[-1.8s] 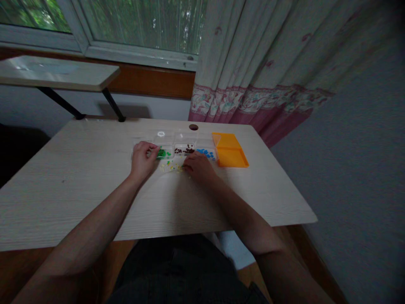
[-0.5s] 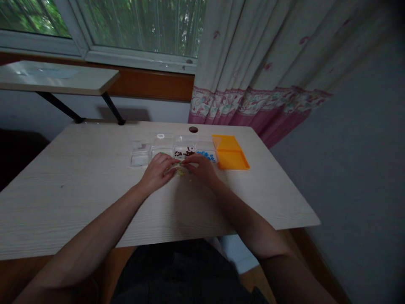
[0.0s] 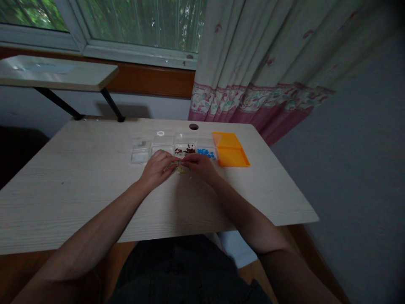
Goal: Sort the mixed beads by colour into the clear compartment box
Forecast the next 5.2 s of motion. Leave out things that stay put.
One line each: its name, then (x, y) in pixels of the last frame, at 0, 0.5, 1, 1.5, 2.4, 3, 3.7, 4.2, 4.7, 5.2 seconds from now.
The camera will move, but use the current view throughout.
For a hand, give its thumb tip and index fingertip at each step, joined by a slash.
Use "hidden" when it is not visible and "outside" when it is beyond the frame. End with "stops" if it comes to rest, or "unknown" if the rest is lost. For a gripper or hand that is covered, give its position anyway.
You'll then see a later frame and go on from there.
small green bead: (180, 160) (179, 161) (170, 155) (160, 151) hidden hidden hidden hidden hidden hidden
small green bead: hidden hidden hidden (192, 166) (192, 165) (192, 157) (182, 159) (180, 160) (179, 160) (176, 158)
left hand: (177, 166)/(180, 161) (176, 165)/(179, 162) (169, 156)/(168, 156) (160, 151)/(158, 151) (159, 150)/(158, 150) (159, 150)/(161, 148) (178, 166)/(181, 158) (178, 165)/(181, 161) (177, 165)/(182, 160) (174, 162)/(178, 160)
right hand: (181, 162)/(181, 164) (181, 162)/(180, 165) (183, 159)/(181, 161) (189, 153)/(186, 155) (195, 165)/(193, 165) (194, 158)/(192, 160) (182, 161)/(182, 163) (182, 163)/(181, 165) (182, 163)/(180, 165) (183, 160)/(181, 161)

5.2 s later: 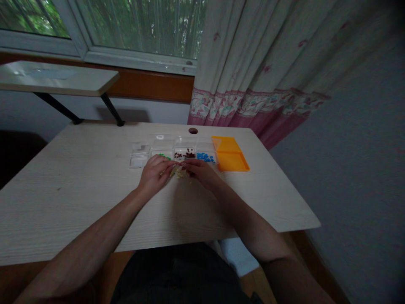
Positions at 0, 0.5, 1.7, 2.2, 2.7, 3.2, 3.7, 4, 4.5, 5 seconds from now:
small green bead: (176, 163) (158, 153) hidden hidden hidden hidden hidden hidden hidden hidden
small green bead: (190, 173) (190, 173) (190, 171) (186, 162) (180, 165) (179, 164) (172, 157) (163, 150) (158, 148) hidden
left hand: (174, 167)/(178, 164) (157, 153)/(159, 161) (156, 153)/(160, 150) (175, 168)/(179, 161) (177, 169)/(180, 164) (175, 168)/(180, 164) (169, 160)/(172, 157) (161, 153)/(164, 150) (156, 150)/(159, 148) (156, 151)/(158, 148)
right hand: (183, 165)/(181, 165) (191, 165)/(189, 164) (193, 169)/(191, 170) (185, 164)/(185, 164) (181, 166)/(181, 168) (182, 166)/(181, 168) (186, 160)/(182, 160) (193, 155)/(188, 156) (194, 172)/(191, 171) (193, 174)/(191, 174)

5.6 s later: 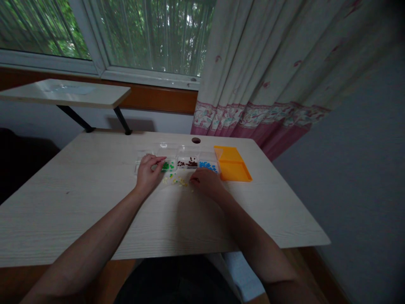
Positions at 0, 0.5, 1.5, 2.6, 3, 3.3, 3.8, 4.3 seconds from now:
small green bead: (190, 180) (187, 173) (181, 172) (161, 159) (161, 159) (161, 161) hidden hidden
left hand: (163, 161)/(166, 158) (179, 176)/(182, 173) (181, 175)/(183, 175) (161, 160)/(162, 160) (160, 161)/(161, 162) (160, 161)/(161, 161) (162, 162)/(163, 162) (165, 164)/(166, 163)
right hand: (193, 180)/(192, 182) (189, 175)/(188, 175) (186, 175)/(183, 174) (188, 173)/(184, 172) (187, 174)/(183, 172) (187, 174)/(183, 172) (183, 182)/(179, 179) (179, 187)/(177, 182)

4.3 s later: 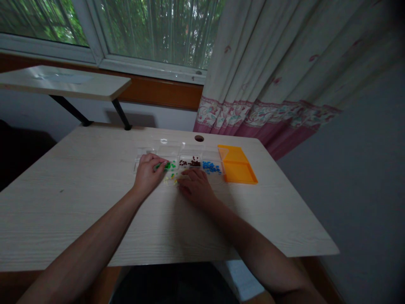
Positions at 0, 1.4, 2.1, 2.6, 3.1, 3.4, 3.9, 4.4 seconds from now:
small green bead: (178, 182) (188, 171) (183, 174) (175, 206) (177, 193) (187, 173) (186, 171) (183, 174)
left hand: (166, 162)/(167, 162) (180, 177)/(184, 174) (180, 176)/(182, 175) (176, 170)/(178, 170) (176, 171)/(178, 170) (178, 173)/(181, 172) (183, 179)/(185, 171) (181, 177)/(183, 175)
right hand: (181, 187)/(178, 182) (190, 171)/(190, 174) (186, 177)/(185, 178) (177, 209)/(175, 208) (179, 195)/(178, 195) (187, 176)/(187, 176) (189, 173)/(190, 177) (185, 175)/(185, 179)

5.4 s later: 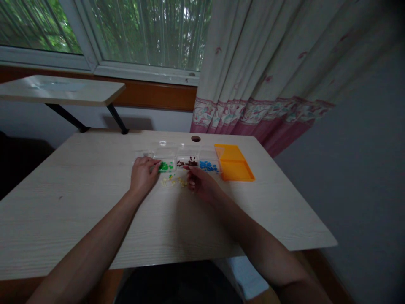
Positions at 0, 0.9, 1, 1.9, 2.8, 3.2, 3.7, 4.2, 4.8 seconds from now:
small green bead: hidden hidden hidden hidden hidden (191, 180) (176, 177) (178, 177) (179, 175)
left hand: (160, 163)/(161, 162) (169, 178)/(170, 176) (168, 178)/(169, 175) (168, 179)/(165, 178) (171, 180)/(167, 181) (170, 178)/(166, 181) (172, 175)/(169, 179) (176, 174)/(176, 180) (177, 174)/(176, 180)
right hand: (189, 167)/(185, 167) (190, 166)/(186, 168) (191, 166)/(187, 167) (192, 173)/(189, 170) (195, 179)/(193, 179) (193, 179)/(192, 179) (180, 184)/(176, 178) (180, 180)/(178, 179) (183, 180)/(177, 177)

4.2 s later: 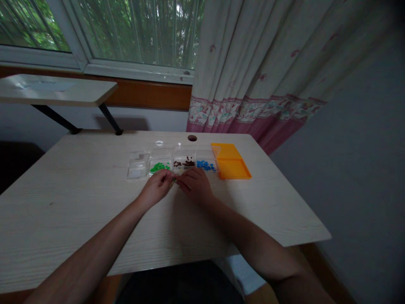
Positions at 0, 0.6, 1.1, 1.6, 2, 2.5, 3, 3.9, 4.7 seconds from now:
small green bead: (175, 177) (176, 175) (158, 164) hidden hidden hidden hidden hidden hidden
left hand: (173, 175)/(173, 180) (174, 174)/(173, 181) (157, 165)/(156, 166) (164, 172)/(165, 170) (167, 181)/(168, 178) (170, 178)/(167, 179) (169, 176)/(166, 177) (165, 171)/(163, 173) (163, 170)/(162, 171)
right hand: (177, 181)/(175, 179) (180, 181)/(174, 177) (181, 178)/(177, 176) (181, 177)/(178, 175) (181, 178)/(178, 176) (181, 178)/(178, 176) (182, 178)/(179, 177) (180, 187)/(181, 184) (191, 172)/(185, 170)

